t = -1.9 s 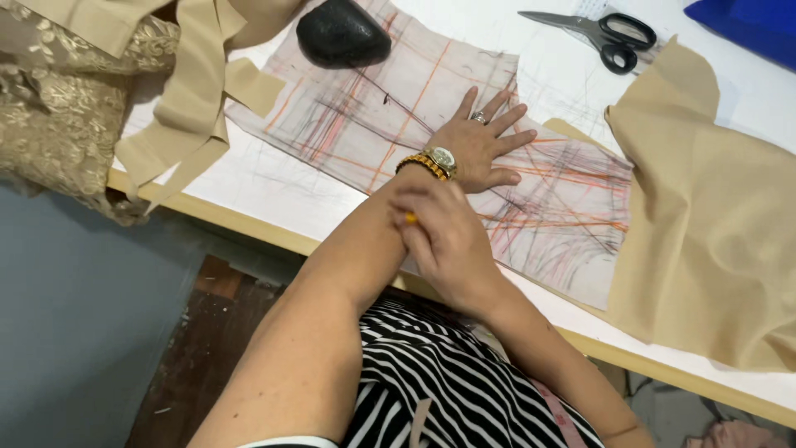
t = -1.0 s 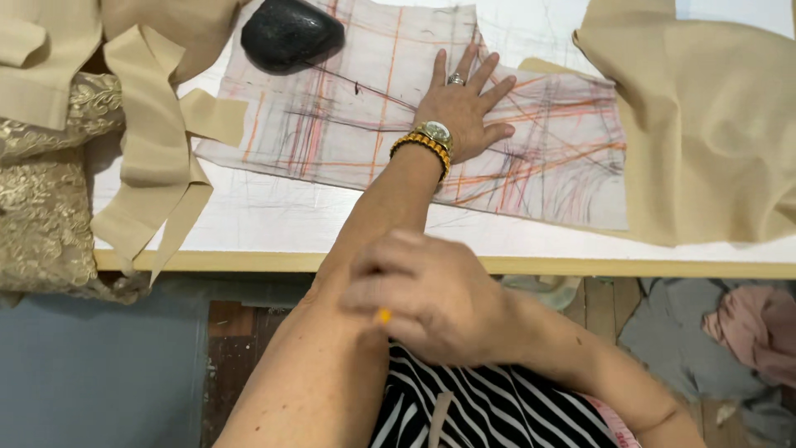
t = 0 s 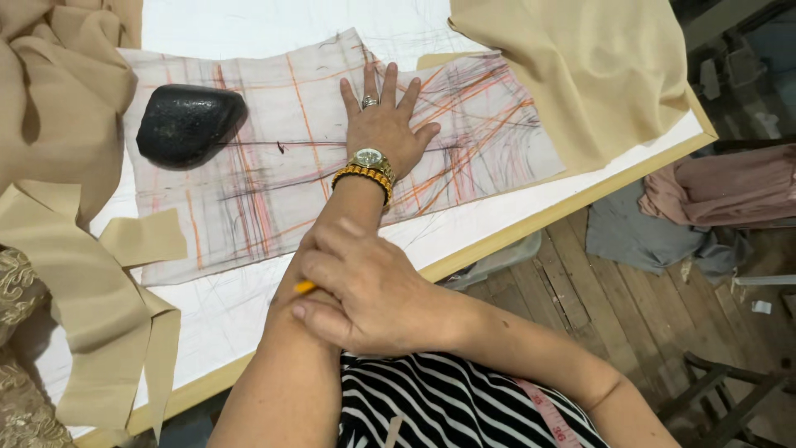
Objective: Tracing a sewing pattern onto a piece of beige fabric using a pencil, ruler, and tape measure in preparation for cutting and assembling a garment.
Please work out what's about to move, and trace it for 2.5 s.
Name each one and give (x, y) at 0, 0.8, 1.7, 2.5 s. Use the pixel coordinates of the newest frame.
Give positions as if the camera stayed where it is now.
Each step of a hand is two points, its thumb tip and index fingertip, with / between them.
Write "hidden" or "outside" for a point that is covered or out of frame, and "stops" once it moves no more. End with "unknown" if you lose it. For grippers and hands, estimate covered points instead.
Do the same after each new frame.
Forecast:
yellow pencil: (305, 287) (287, 343) (541, 28) (562, 42)
left hand: (438, 121)/(416, 77) (430, 122)/(410, 75) (440, 139)/(421, 90) (440, 138)/(422, 89)
right hand: (294, 308)/(304, 283) (263, 337)/(276, 342) (519, 26)/(521, 16) (569, 45)/(564, 31)

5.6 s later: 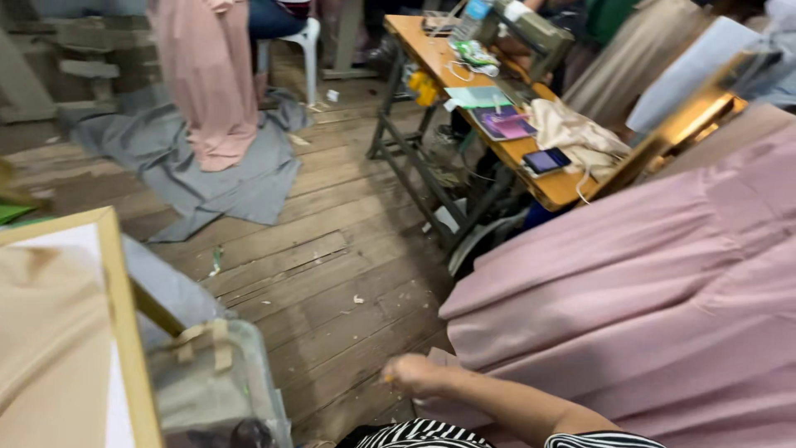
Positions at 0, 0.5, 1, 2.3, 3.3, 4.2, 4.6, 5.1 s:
yellow pencil: (388, 377) hidden hidden outside outside outside outside outside
right hand: (391, 390)/(386, 388) outside/(391, 447) outside outside outside outside outside outside

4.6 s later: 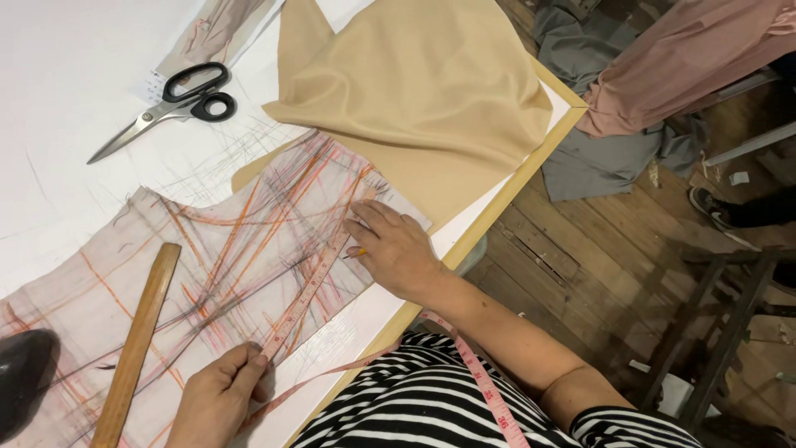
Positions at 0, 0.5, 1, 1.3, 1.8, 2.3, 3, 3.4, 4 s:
yellow pencil: (357, 251) (367, 240) (362, 240) (361, 238) (361, 240) (363, 238) (365, 237) (366, 240) (363, 232)
pink tape measure: (292, 317) (281, 326) (281, 331) (283, 331) (290, 335) (293, 329) (291, 332) (263, 408) outside
left hand: (261, 358)/(263, 386) (253, 355)/(262, 369) (257, 360)/(262, 380) (261, 364)/(263, 380) (269, 371)/(271, 383) (273, 366)/(275, 372) (271, 370)/(272, 383) outside (132, 443)/(114, 412)
right hand: (353, 246)/(347, 222) (351, 244)/(347, 219) (340, 251)/(343, 217) (338, 249)/(342, 217) (336, 251)/(342, 220) (339, 253)/(344, 219) (345, 247)/(348, 215) (347, 244)/(348, 212) (362, 231)/(366, 224)

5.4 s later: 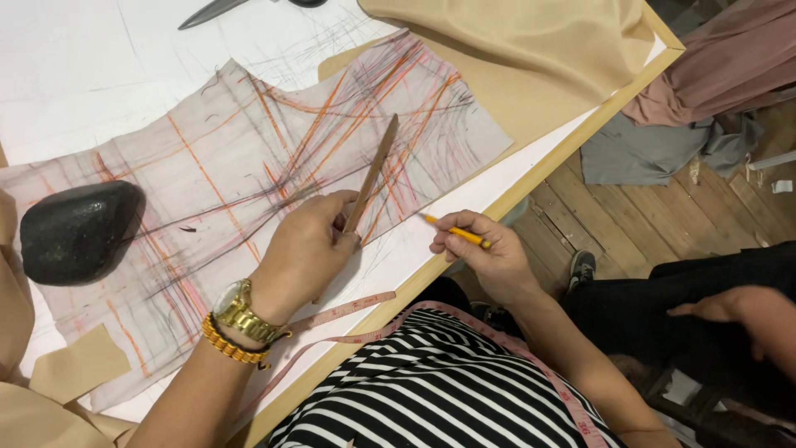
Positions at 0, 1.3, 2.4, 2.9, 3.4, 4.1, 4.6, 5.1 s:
yellow pencil: (455, 231) (448, 223) (456, 218) (452, 210) (434, 218) stops
wooden ruler: (366, 193) (368, 212) stops
left hand: (356, 238)/(357, 195) (357, 259)/(380, 200) (367, 264)/(378, 199) (352, 261)/(374, 197) stops
right hand: (446, 239)/(440, 224) (444, 224)/(438, 214) (453, 220)/(445, 210) (449, 210)/(445, 204) (426, 218)/(425, 210) (422, 205)/(422, 196) (427, 208)/(425, 201) (428, 211)/(427, 204)

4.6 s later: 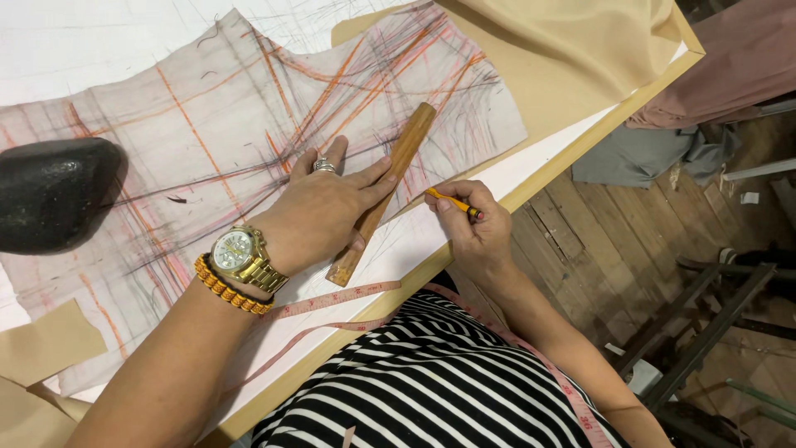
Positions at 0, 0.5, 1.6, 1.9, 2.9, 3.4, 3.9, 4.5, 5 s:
yellow pencil: (453, 202) (452, 204) (474, 184) (472, 188) hidden hidden hidden hidden hidden
left hand: (360, 252)/(390, 184) (361, 253)/(391, 183) (390, 265)/(384, 192) (386, 264)/(394, 187) (396, 248)/(392, 172) (388, 249)/(380, 171) (382, 248)/(384, 168) stops
right hand: (443, 197)/(441, 190) (444, 200)/(443, 192) (462, 181)/(463, 172) (456, 185)/(456, 175) (463, 174)/(467, 180) (460, 171)/(465, 184) (449, 179)/(456, 195) (431, 186)/(442, 208) (418, 191)/(422, 204)

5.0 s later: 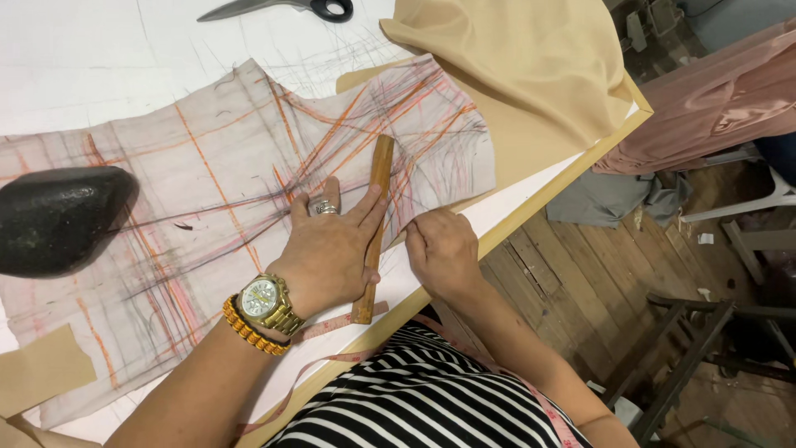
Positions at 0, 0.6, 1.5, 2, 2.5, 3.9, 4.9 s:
yellow pencil: hidden (401, 246) (399, 246) (387, 264) (399, 261) (381, 280) (420, 146)
left hand: (378, 279)/(381, 199) (378, 282)/(379, 201) (365, 282)/(378, 205) (364, 282)/(378, 205) (361, 286)/(378, 207) (359, 289)/(380, 209) (373, 240)/(340, 185)
right hand: (412, 224)/(415, 235) (406, 263)/(399, 249) (402, 255)/(395, 241) (398, 280)/(391, 266) (405, 266)/(400, 261) (397, 292)/(385, 281) (420, 175)/(414, 161)

